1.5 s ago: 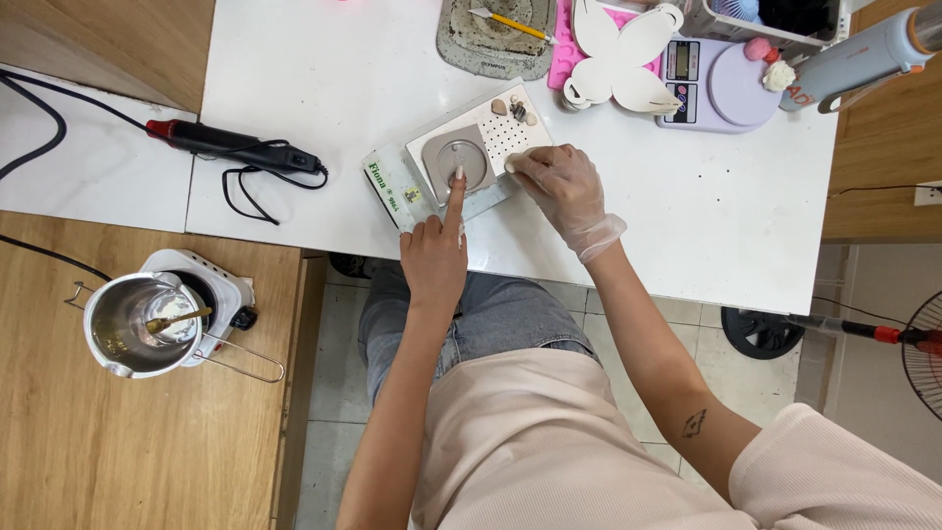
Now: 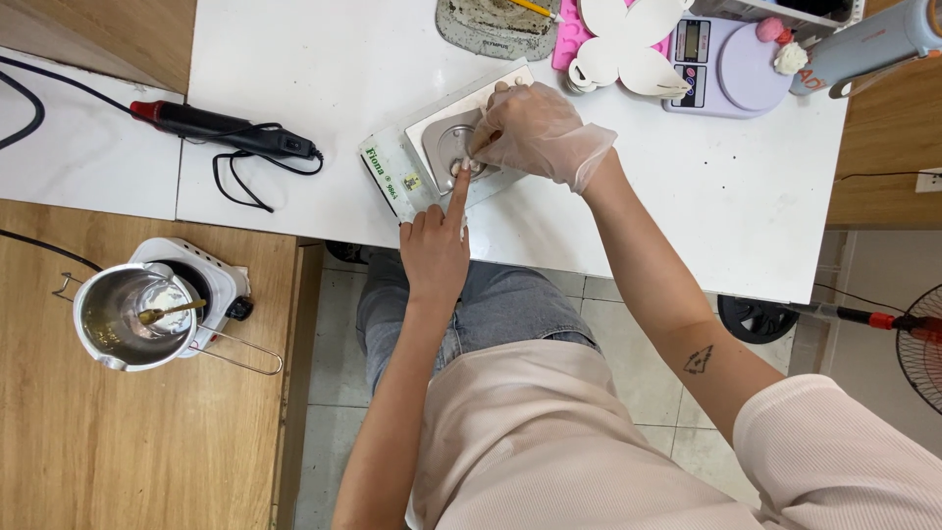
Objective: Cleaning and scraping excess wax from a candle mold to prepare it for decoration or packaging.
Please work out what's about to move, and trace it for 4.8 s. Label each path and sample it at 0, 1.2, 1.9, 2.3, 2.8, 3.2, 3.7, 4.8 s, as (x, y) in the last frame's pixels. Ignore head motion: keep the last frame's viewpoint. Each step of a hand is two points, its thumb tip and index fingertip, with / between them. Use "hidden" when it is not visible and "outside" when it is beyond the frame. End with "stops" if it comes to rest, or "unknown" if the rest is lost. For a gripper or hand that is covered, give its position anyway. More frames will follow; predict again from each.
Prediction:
crumpled white tissue: (464, 231) (466, 232) hidden hidden hidden (467, 251) (461, 266) (454, 276)
pale round seashell: (473, 163) (476, 165) (472, 164) (495, 159) stops
small white seashell: (538, 103) (538, 103) (538, 103) (538, 103) (538, 103) (536, 96) (534, 89) (508, 133)
left hand: (457, 221)/(463, 168) (458, 223)/(467, 171) (461, 222)/(470, 169) (459, 215)/(472, 160) (475, 230)/(468, 168) (475, 241)/(455, 190) (476, 259)/(458, 214) (468, 261)/(444, 228)
right hand: (481, 162)/(481, 152) (491, 167)/(489, 154) (541, 140)/(535, 130) (567, 148)/(565, 129) (570, 116)/(576, 84) (538, 112)/(549, 64) (535, 101)/(532, 80) (516, 141)/(516, 103)

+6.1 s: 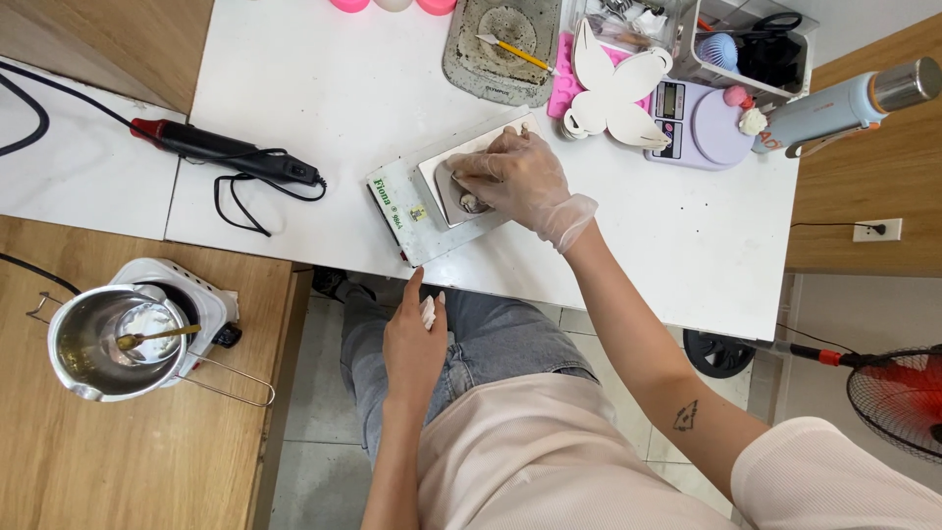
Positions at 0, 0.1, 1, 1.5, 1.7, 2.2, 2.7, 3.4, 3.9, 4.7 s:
crumpled white tissue: (428, 312) (428, 312) (425, 314) (424, 315) (423, 314) (453, 298) (463, 256) (450, 224) (444, 227) (445, 209)
dark spiral seashell: (529, 137) (529, 137) (529, 137) (529, 137) (529, 137) (529, 137) (544, 130) (538, 134) (543, 138) (503, 172)
left hand: (441, 298)/(419, 270) (441, 299)/(419, 270) (438, 300)/(415, 273) (437, 300)/(416, 272) (437, 300)/(415, 273) (471, 280)/(445, 242) (470, 246)/(453, 197) (450, 223)/(451, 170) (447, 230)/(451, 167) (464, 213)/(459, 161)
right hand: (463, 185)/(454, 164) (463, 186)/(452, 166) (461, 185)/(464, 172) (462, 194)/(461, 181) (465, 181)/(466, 171) (576, 121)/(575, 112) (526, 154)/(536, 134) (522, 157)/(526, 141) (533, 159)/(534, 144) (495, 191)/(495, 171)

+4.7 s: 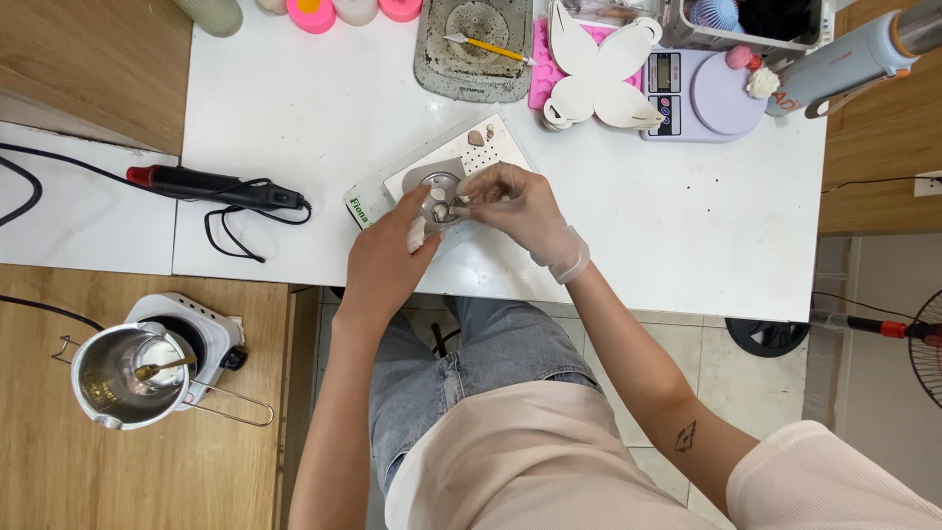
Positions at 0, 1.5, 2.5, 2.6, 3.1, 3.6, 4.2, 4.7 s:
crumpled white tissue: (417, 234) (410, 216) (415, 220) (414, 220) (410, 219) (364, 246) (370, 273) (365, 283)
dark spiral seashell: (459, 202) (427, 193) (430, 197) (430, 197) (426, 199) stops
left hand: (437, 236)/(428, 184) (423, 207)/(421, 194) (426, 211)/(424, 198) (426, 210)/(424, 197) (422, 209)/(416, 191) (381, 223)/(377, 205) (381, 256)/(376, 238) (379, 261)/(375, 245)
right hand: (467, 212)/(466, 191) (443, 201)/(446, 185) (453, 194)/(451, 181) (452, 194)/(451, 182) (449, 195)/(451, 182) (507, 137)/(508, 117) (473, 132)/(483, 126) (482, 122)/(484, 115)

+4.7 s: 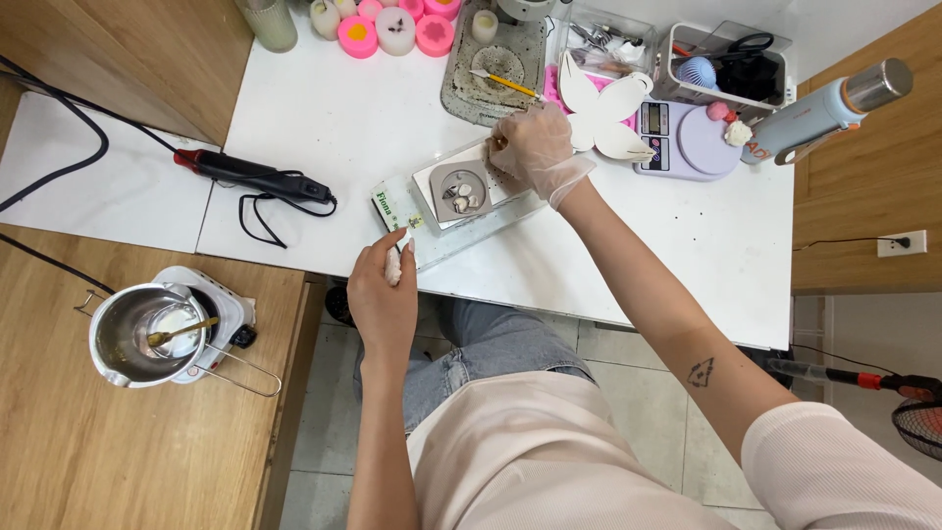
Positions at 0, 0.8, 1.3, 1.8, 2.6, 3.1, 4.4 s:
crumpled white tissue: (393, 265) (412, 274) (405, 282) (404, 285) (405, 285) (405, 284) (413, 285)
pinkish-brown seashell: (496, 143) (516, 167) (471, 183) (475, 186) (479, 192) stops
left hand: (408, 246)/(405, 232) (424, 261)/(422, 250) (419, 266)/(416, 253) (417, 269)/(414, 256) (418, 270)/(416, 258) (417, 270)/(416, 257) (425, 271)/(422, 256)
right hand: (498, 143)/(501, 137) (521, 169)/(524, 161) (476, 188)/(480, 179) (480, 189)/(487, 181) (484, 195)/(499, 188) (484, 196)/(500, 189) (481, 192)/(496, 177)

